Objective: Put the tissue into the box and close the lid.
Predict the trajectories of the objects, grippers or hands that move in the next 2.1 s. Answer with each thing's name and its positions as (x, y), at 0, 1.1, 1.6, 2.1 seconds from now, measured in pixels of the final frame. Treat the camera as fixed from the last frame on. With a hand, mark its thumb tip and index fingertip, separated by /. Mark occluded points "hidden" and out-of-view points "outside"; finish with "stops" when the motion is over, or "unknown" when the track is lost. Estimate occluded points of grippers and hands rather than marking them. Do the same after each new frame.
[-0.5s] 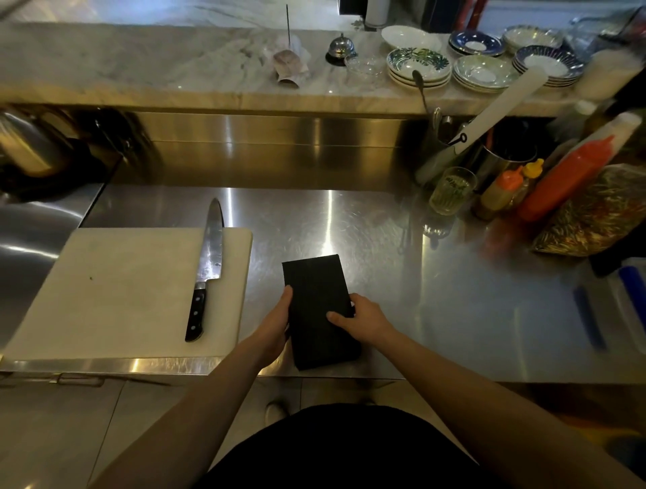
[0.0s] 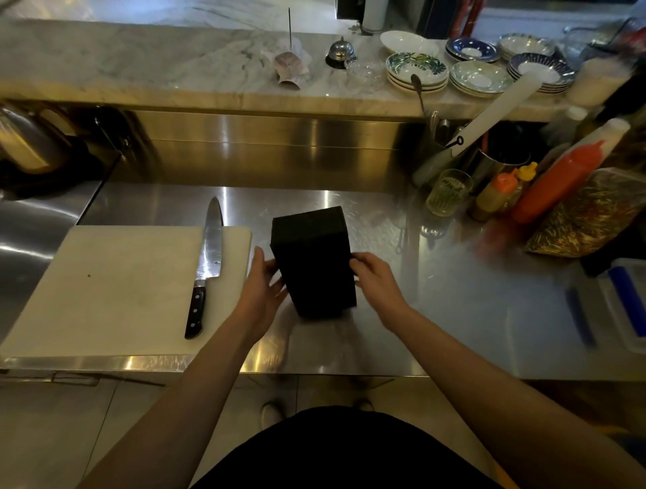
black tissue box: (314, 262) (325, 306) stops
left hand: (263, 249)/(291, 256) (314, 323)/(306, 294) stops
right hand: (354, 258)/(346, 255) (327, 299)/(332, 288) (324, 291)/(324, 294) (341, 282)/(341, 286)

